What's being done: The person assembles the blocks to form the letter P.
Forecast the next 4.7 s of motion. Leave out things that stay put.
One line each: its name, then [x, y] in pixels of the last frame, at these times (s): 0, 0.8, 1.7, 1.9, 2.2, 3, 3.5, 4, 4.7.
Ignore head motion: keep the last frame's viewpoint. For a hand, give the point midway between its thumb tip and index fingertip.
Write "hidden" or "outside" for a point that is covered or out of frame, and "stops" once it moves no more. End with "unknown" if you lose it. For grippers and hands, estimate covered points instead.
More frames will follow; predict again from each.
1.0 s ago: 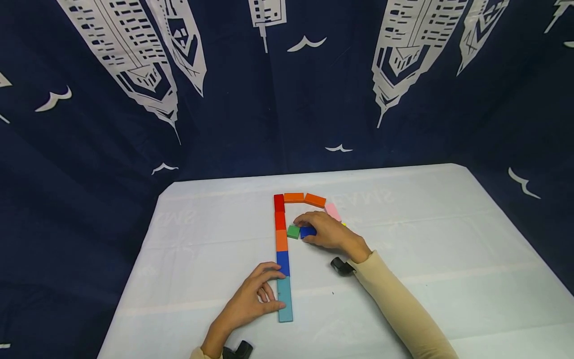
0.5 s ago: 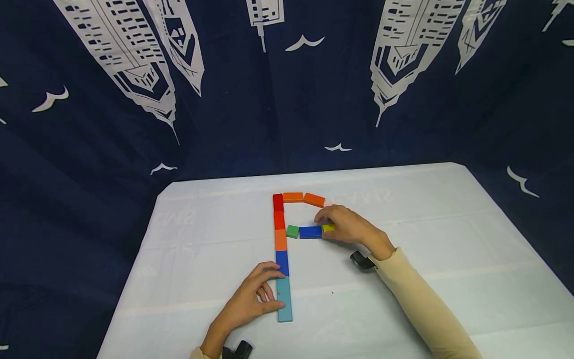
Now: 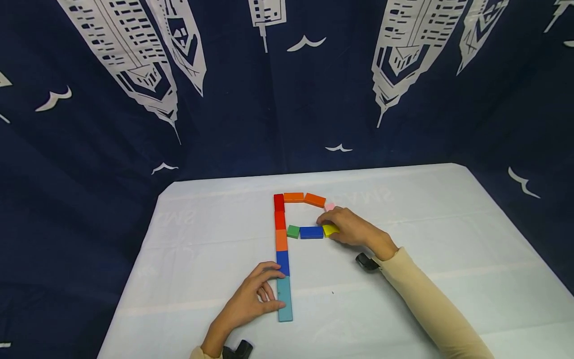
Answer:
right hand: [329, 230] [336, 229] [343, 229] [342, 230] [334, 232] [329, 233] [330, 233] [343, 226] [331, 229]

